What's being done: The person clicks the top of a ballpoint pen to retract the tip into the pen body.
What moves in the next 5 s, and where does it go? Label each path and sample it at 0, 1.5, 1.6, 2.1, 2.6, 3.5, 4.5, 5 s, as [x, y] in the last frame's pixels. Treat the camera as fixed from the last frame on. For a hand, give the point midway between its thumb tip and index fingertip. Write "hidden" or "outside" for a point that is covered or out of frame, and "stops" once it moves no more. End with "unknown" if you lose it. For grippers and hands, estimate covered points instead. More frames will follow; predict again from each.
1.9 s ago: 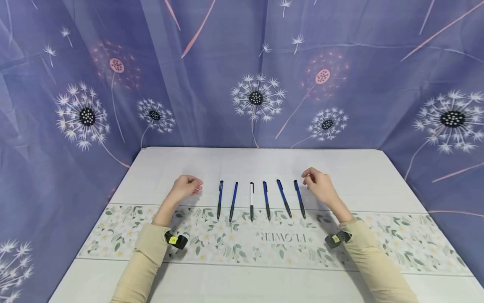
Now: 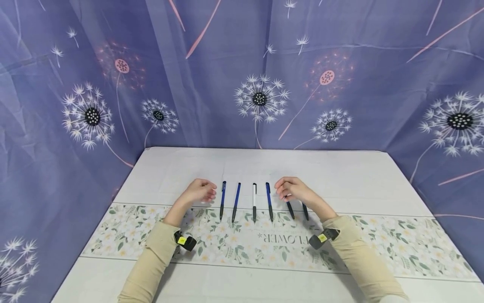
blue ballpoint pen: [222, 200] [223, 200] [223, 200] [221, 199] [219, 196] [225, 194] [231, 198] [237, 198]
left hand: [217, 187] [225, 209] [225, 209] [223, 206] [221, 203] [228, 200] [235, 202] [240, 204]
right hand: [282, 186] [262, 191] [261, 190] [257, 189] [253, 191] [248, 189] [243, 182] [241, 182]

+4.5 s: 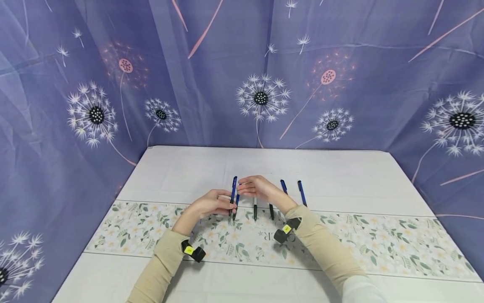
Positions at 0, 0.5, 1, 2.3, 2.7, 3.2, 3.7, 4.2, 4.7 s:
blue ballpoint pen: [232, 196] [238, 196] [239, 197] [241, 201] [241, 202] [241, 203] [239, 201] stops
left hand: [236, 201] [241, 202] [245, 205] [248, 208] [248, 208] [248, 209] [246, 208] [243, 207] [239, 207]

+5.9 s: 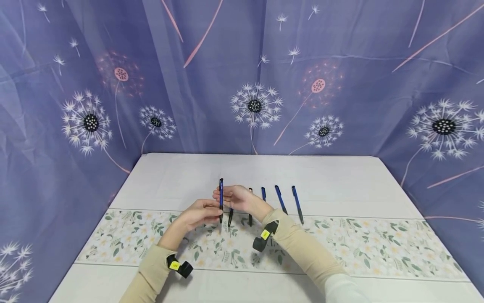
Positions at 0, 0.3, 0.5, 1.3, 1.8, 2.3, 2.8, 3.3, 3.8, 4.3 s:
blue ballpoint pen: [222, 200] [220, 200] [219, 200] [216, 202] [212, 204] [211, 205] [211, 205] [211, 205] [210, 198] [210, 198]
left hand: [224, 210] [222, 210] [221, 209] [218, 211] [214, 212] [213, 213] [213, 215] [213, 212] [221, 208] [231, 213]
right hand: [222, 189] [220, 190] [221, 191] [220, 194] [219, 197] [218, 199] [218, 197] [225, 192] [234, 188] [240, 180]

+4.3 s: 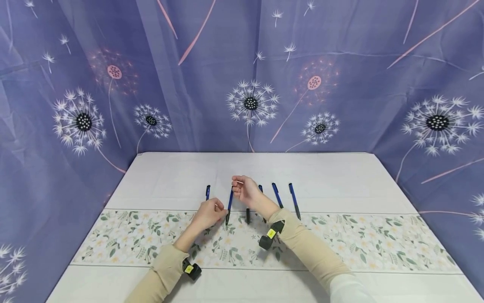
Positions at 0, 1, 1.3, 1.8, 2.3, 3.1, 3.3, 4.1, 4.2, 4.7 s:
left hand: [228, 211] [233, 215] [232, 213] [234, 210] [235, 210] [240, 210] stops

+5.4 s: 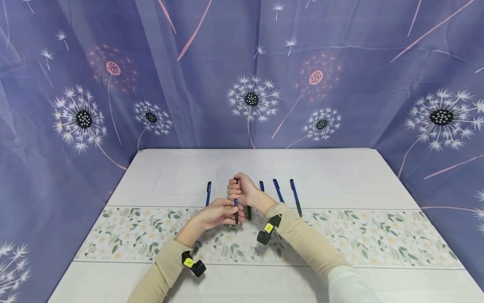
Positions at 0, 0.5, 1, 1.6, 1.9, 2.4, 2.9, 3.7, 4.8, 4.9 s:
left hand: [243, 210] [243, 210] [242, 210] [240, 210] [238, 209] [235, 207] [233, 205] stops

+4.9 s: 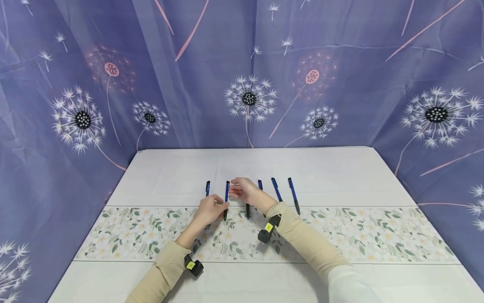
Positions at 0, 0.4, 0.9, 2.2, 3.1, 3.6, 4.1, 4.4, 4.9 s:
white and black ballpoint pen: [248, 210] [248, 210] [248, 210] [247, 200] [248, 198] [249, 195] stops
left hand: [228, 204] [229, 195] [239, 196] [250, 208] [251, 203] [252, 201] stops
right hand: [234, 182] [235, 182] [244, 177] [253, 183] [252, 181] [249, 179] [246, 176] stops

